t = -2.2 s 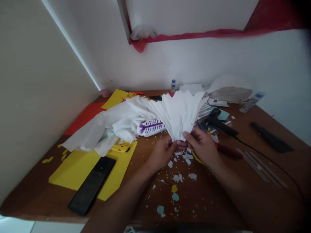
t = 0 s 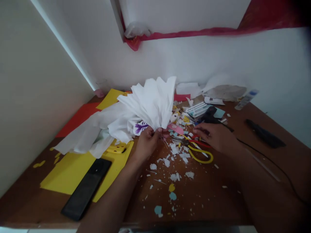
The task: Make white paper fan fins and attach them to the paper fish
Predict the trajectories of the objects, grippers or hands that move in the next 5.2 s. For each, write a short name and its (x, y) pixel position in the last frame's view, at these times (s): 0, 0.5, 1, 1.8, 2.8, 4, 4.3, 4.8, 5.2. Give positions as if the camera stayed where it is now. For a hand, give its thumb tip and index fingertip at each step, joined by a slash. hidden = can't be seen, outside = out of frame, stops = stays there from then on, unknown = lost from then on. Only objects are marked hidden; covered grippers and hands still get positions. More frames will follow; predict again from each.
white pleated paper fan: (153, 102) (154, 104) (153, 103) (149, 107) (168, 108) (179, 116) (179, 117) (181, 117) (181, 113)
blue-handled pliers: (195, 122) (195, 122) (198, 126) (212, 112) (186, 153) (182, 161) (183, 160) (180, 161) (177, 161)
left hand: (164, 127)/(165, 129) (165, 128)/(165, 130) (166, 130)/(165, 132) (165, 129)/(163, 131) (174, 139)/(176, 138) (182, 150)/(183, 149) (183, 149)/(183, 151) (180, 151)/(183, 152) (178, 151)/(179, 152)

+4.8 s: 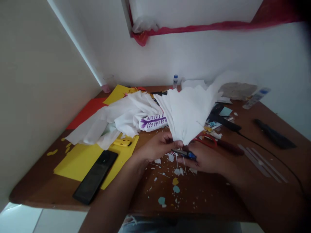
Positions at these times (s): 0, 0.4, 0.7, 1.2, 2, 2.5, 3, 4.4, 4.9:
white pleated paper fan: (188, 112) (188, 109) (181, 107) (180, 106) (164, 101) (167, 102) (165, 103) (181, 111) (188, 118)
blue-handled pliers: (186, 154) (183, 154) (184, 155) (186, 153) (190, 145) (191, 144) (191, 143) (191, 153) (187, 159)
left hand: (186, 145)/(188, 147) (184, 146)/(185, 146) (180, 139)/(181, 145) (184, 139)/(185, 138) (172, 128)/(172, 130) (176, 130)/(175, 134) (175, 128)/(173, 134) (185, 143)/(186, 145) (189, 153)/(193, 153)
right hand: (178, 160)/(181, 158) (178, 157)/(177, 151) (183, 158)/(183, 157) (187, 155)/(187, 152) (196, 146)/(185, 140) (193, 147)/(186, 141) (193, 146)/(188, 141) (189, 157)/(187, 155) (187, 163)/(178, 155)

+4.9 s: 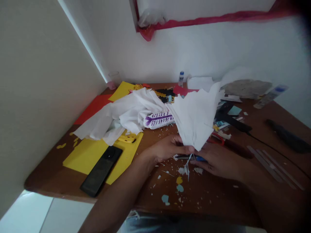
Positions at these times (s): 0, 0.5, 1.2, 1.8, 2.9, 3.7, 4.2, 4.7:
white pleated paper fan: (195, 116) (195, 117) (197, 114) (199, 114) (178, 103) (182, 107) (178, 104) (181, 106)
blue-handled pliers: (192, 159) (189, 159) (189, 158) (190, 157) (192, 153) (195, 159) (191, 150) (196, 158)
left hand: (196, 152)/(198, 152) (194, 154)/(198, 153) (195, 152)/(198, 156) (196, 153)/(199, 156) (190, 140)/(190, 140) (193, 143)/(193, 144) (192, 140)/(193, 138) (193, 140)/(194, 140)
right hand: (192, 162)/(183, 153) (195, 154)/(185, 153) (192, 158)/(183, 151) (189, 154)/(183, 145) (195, 152)/(190, 149) (191, 163)/(199, 162) (199, 147)/(193, 145) (192, 165)/(199, 161)

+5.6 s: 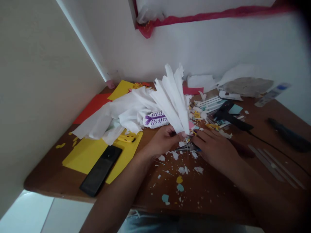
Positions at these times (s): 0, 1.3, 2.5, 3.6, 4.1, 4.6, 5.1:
white pleated paper fan: (173, 100) (175, 103) (187, 108) (185, 103) (177, 100) (185, 96) (173, 102)
blue-handled pliers: (192, 148) (194, 146) (189, 153) (189, 150) (192, 147) stops
left hand: (190, 136)/(190, 135) (189, 137)/(192, 136) (195, 147)/(196, 145) (195, 145)/(194, 146) (188, 136)/(188, 139) (189, 137)/(190, 138) (185, 131)/(184, 134)
right hand: (199, 145)/(194, 143) (203, 145)/(191, 141) (196, 149)/(189, 148) (190, 150)/(188, 144) (197, 147)/(189, 141) (201, 145)/(189, 141) (201, 142)/(194, 141)

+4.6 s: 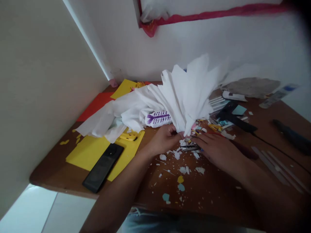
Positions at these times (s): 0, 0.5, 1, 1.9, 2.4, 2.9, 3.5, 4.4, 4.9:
white pleated paper fan: (188, 96) (176, 102) (175, 96) (174, 102) (186, 107) (189, 107) (185, 105) (192, 104) (186, 99)
blue-handled pliers: (194, 148) (195, 146) (197, 159) (200, 148) (196, 153) (196, 154) (196, 153) (195, 153) (192, 149)
left hand: (191, 137)/(192, 138) (188, 131)/(186, 133) (187, 131)/(184, 134) (189, 132)/(186, 138) (196, 141)/(192, 145) (196, 145)/(195, 146) (198, 142)/(196, 144) (199, 146)/(200, 146) (195, 139)/(193, 141)
right hand: (203, 146)/(192, 141) (203, 142)/(196, 142) (193, 164)/(195, 164) (205, 149)/(192, 143) (203, 152)/(189, 147) (202, 153)/(187, 146) (201, 150)/(191, 147) (194, 153)/(189, 146) (194, 148)/(190, 142)

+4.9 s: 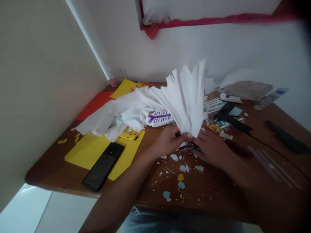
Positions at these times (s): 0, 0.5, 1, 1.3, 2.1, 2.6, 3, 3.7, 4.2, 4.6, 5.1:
white pleated paper fan: (187, 99) (179, 99) (174, 96) (174, 105) (173, 98) (191, 107) (206, 114) (213, 111) (215, 110) (218, 112) (232, 107)
blue-handled pliers: (192, 148) (196, 148) (196, 147) (194, 144) (194, 151) (197, 152) stops
left hand: (196, 137)/(193, 139) (195, 134)/(191, 138) (190, 128)/(186, 135) (188, 127)/(185, 132) (185, 125)/(182, 133) (191, 137)/(192, 140) (197, 143)/(201, 145) (194, 133)/(192, 145) (191, 130)/(197, 131) (197, 135)/(200, 134) (175, 120)/(175, 118)
right hand: (194, 147)/(190, 141) (199, 147)/(191, 143) (203, 144)/(198, 143) (202, 140)/(197, 140) (191, 156)/(189, 144) (200, 134)/(196, 127) (195, 135)/(191, 136) (197, 132)/(203, 142) (198, 131)/(201, 142) (197, 132)/(199, 138) (207, 124)/(213, 137)

